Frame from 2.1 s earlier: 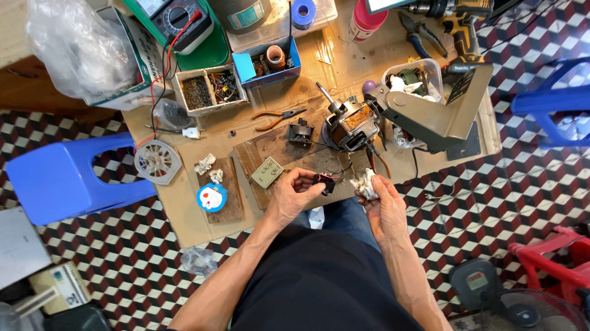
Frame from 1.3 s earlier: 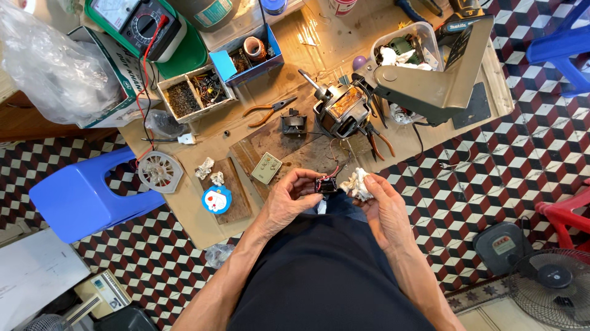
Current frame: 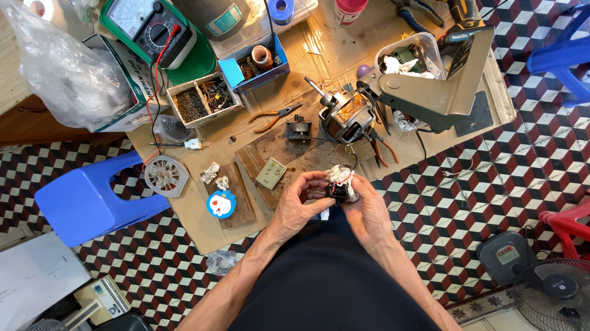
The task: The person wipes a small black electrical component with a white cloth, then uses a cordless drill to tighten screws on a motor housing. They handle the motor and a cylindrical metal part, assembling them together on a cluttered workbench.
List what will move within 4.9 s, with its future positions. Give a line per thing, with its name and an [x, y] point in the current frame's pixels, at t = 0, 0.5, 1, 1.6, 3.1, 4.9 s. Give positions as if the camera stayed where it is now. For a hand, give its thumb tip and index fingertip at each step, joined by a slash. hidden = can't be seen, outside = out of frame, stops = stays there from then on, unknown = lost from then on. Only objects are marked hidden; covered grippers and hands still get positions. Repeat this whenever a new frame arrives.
white cloth: [342, 177] [343, 177] [359, 183] [349, 189] [317, 173] hidden
stained crumpled white tissue scrap: hidden hidden hidden hidden [387, 183] [356, 179]
left hand: [331, 204]/[326, 176] [330, 202]/[327, 173] [325, 198]/[320, 167] [341, 194]/[331, 161] [304, 162]/[306, 152] [245, 144]/[251, 136]
right hand: [359, 179]/[349, 171] [354, 179]/[348, 174] [373, 178]/[371, 175] [353, 188]/[349, 181] [356, 194]/[361, 186] [349, 181]/[351, 177]

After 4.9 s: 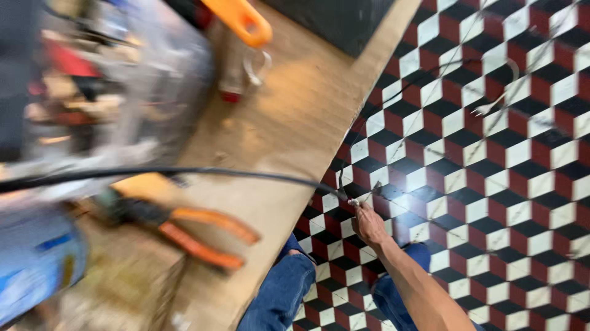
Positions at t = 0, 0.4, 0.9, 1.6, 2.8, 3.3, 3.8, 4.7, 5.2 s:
small black electrical component with wires: hidden [121, 311] outside outside outside outside outside outside outside
stained crumpled white tissue scrap: [354, 202] [336, 280] [123, 326] hidden hidden hidden hidden hidden hidden
left hand: outside/[62, 306] outside/[107, 301] outside/[161, 314] outside outside/[149, 296] outside/[111, 293] outside/[131, 301] outside/[129, 312] outside/[131, 317]
right hand: [348, 210]/[349, 202] [341, 296]/[339, 271] outside/[141, 317] outside/[165, 293] outside outside/[120, 293] outside [142, 316]/[180, 285] outside

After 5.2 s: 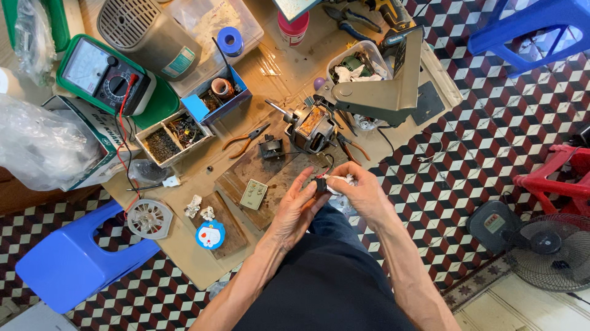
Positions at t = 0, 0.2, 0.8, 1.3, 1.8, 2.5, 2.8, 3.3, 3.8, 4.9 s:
small black electrical component with wires: [321, 185] [322, 185] [327, 185] [332, 186] [324, 193] [320, 197] [321, 197] [323, 195] [321, 199] hidden
white cloth: [338, 185] [346, 185] [318, 185] [345, 183] [351, 192] [342, 200] [341, 214] [340, 209] [346, 201] [328, 189]
left hand: [314, 185]/[316, 169] [310, 182]/[320, 171] [308, 185]/[316, 177] [322, 188]/[321, 180] [325, 202]/[314, 175] [327, 210]/[318, 174] [327, 208]/[318, 173] [330, 206]/[321, 174] [326, 211]/[317, 177] [328, 205]/[317, 183]
right hand: [330, 178]/[331, 177] [335, 181]/[337, 181] [321, 192]/[317, 173] [343, 177]/[340, 176] [347, 180]/[347, 178] [334, 191]/[338, 185] [334, 199]/[334, 194] [334, 189]/[336, 188] [344, 184]/[338, 181] [331, 185]/[336, 172]

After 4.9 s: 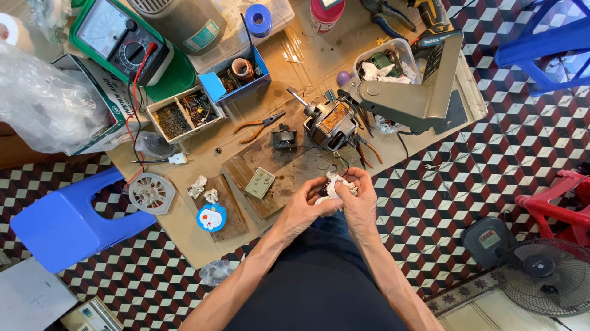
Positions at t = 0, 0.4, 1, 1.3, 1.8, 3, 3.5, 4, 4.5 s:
white cloth: [336, 188] [331, 191] [329, 192] [329, 191] [328, 194] [329, 189] [331, 186] [340, 167] [344, 172]
left hand: [334, 204]/[324, 179] [327, 194]/[319, 180] [320, 188]/[320, 183] [319, 187]/[319, 176] [323, 189]/[321, 171] [320, 183]/[318, 177] [323, 187]/[323, 171] [336, 181]/[327, 159] [338, 190]/[335, 161]
right hand: [339, 184]/[345, 172] [338, 183]/[344, 171] [331, 189]/[340, 173] [330, 191]/[330, 179] [334, 195]/[333, 181] [339, 187]/[336, 177] [338, 182]/[332, 175] [339, 175]/[340, 165] [346, 172]/[346, 164]

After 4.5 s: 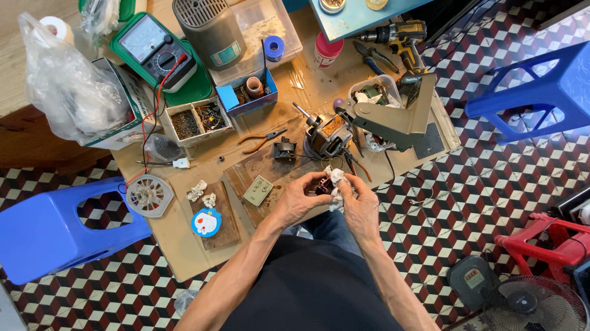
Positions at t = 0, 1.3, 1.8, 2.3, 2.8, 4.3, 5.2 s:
small black electrical component with wires: [323, 187] [324, 191] [319, 194] [325, 192] [322, 192] [315, 200] [310, 201]
white cloth: [337, 185] [343, 194] [338, 198] [349, 200] [333, 195] [331, 198] [339, 196]
left hand: [332, 200]/[329, 175] [333, 205]/[335, 180] [329, 207]/[333, 181] [327, 200]/[324, 184] [320, 200]/[319, 184] [321, 210]/[316, 194] [315, 209]/[311, 194]
right hand: [340, 183]/[339, 178] [339, 187]/[343, 183] [336, 194]/[338, 191] [355, 186]/[352, 182] [337, 190]/[329, 182] [332, 189]/[329, 192] [338, 197]/[338, 185]

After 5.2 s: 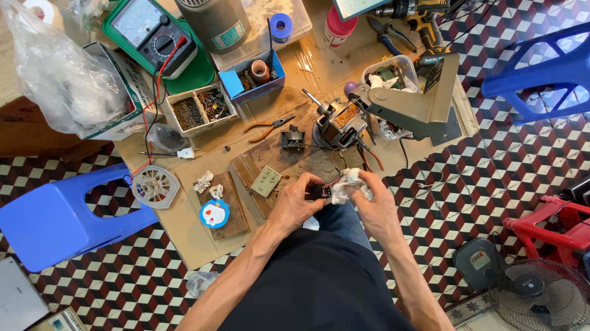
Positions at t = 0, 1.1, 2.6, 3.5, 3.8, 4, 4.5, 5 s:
small black electrical component with wires: [319, 191] [314, 192] [310, 182] [307, 182] [308, 182] [307, 182] [309, 179] [318, 158]
white cloth: [349, 187] [379, 162] [332, 172] [319, 159] [328, 162] [332, 164] [330, 169] [353, 192]
left hand: [324, 200]/[320, 184] [318, 199]/[316, 181] [315, 176]/[310, 172] [309, 176]/[308, 170] [310, 177]/[308, 172] [310, 176]/[308, 172] [312, 175]/[309, 171] [317, 169]/[312, 155]
right hand: [349, 188]/[348, 175] [364, 181]/[363, 168] [346, 161]/[338, 159] [331, 153]/[327, 151] [341, 154]/[338, 150] [347, 157]/[348, 151] [326, 176]/[325, 168] [362, 196]/[358, 190]

